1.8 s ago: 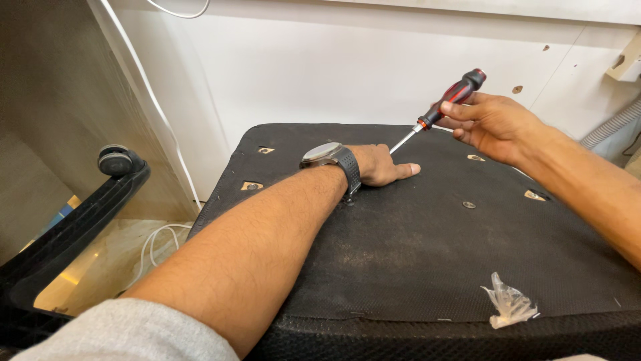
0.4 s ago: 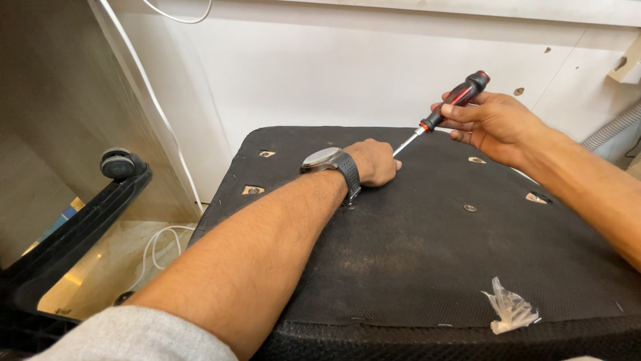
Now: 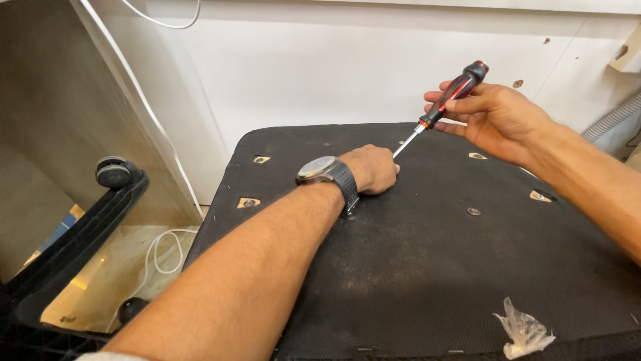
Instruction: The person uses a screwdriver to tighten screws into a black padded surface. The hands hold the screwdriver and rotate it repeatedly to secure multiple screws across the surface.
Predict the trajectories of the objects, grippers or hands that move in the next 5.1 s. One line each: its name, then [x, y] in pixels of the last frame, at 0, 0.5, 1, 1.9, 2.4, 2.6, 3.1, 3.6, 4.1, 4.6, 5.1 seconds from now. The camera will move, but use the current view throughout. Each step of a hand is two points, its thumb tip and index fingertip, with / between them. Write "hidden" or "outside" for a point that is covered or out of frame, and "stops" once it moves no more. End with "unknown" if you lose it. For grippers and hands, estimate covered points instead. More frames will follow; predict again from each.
red and black screwdriver: [446, 101] [444, 99] [450, 107] [454, 93] [459, 110] [446, 106] [445, 98] [442, 100] [443, 99] [448, 110] [438, 105]
left hand: [396, 168]/[383, 172] [394, 168]/[383, 176] [397, 170]/[387, 174] [397, 160]/[386, 161] [401, 160]/[388, 156] [400, 162]/[388, 161] [390, 166]/[383, 174] [392, 169]/[381, 159] [393, 168]/[381, 155] [395, 167]/[384, 156] [397, 167]/[385, 160]
right hand: [450, 102]/[443, 90] [437, 88]/[436, 83] [441, 93]/[448, 96] [454, 89]/[457, 80] [454, 93]/[458, 96] [456, 101]/[448, 92] [453, 97]/[445, 85] [448, 98]/[437, 85] [444, 91]/[439, 86] [432, 98]/[435, 95] [441, 103]/[436, 91]

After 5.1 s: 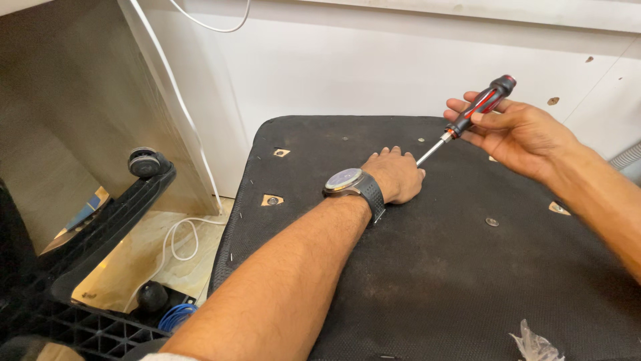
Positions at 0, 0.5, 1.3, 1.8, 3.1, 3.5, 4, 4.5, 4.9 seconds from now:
red and black screwdriver: [471, 115] [477, 117] [476, 127] [469, 123] [464, 130] [467, 121] [472, 126] [464, 124] [469, 122]
left hand: [422, 172]/[408, 163] [422, 170]/[409, 169] [417, 172]/[403, 177] stops
right hand: [475, 114]/[470, 101] [476, 105]/[479, 104] [473, 111]/[470, 111] [471, 120]/[470, 112] [471, 131]/[464, 119] [470, 123]/[463, 107] [468, 114]/[472, 118] [470, 128]/[462, 116] [467, 124]/[462, 114]

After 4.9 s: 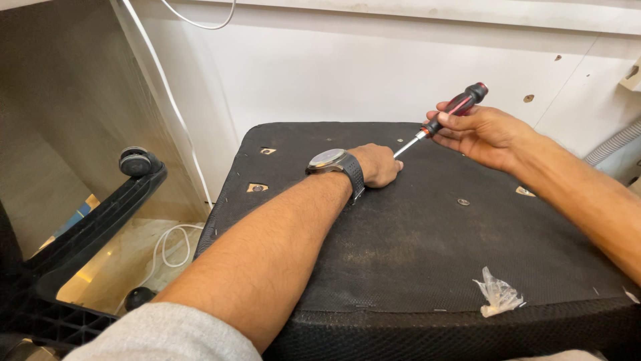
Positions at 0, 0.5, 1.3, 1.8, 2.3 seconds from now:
red and black screwdriver: [445, 116] [447, 122] [442, 117] [457, 120] [524, 153]
left hand: [402, 164]/[387, 173] [402, 165]/[386, 172] [401, 164]/[384, 172] [407, 169]/[383, 174] [275, 126]/[250, 124]
right hand: [443, 117]/[438, 110] [441, 113]/[439, 112] [445, 119]/[440, 111] [459, 96]/[456, 109] [477, 141]/[505, 150]

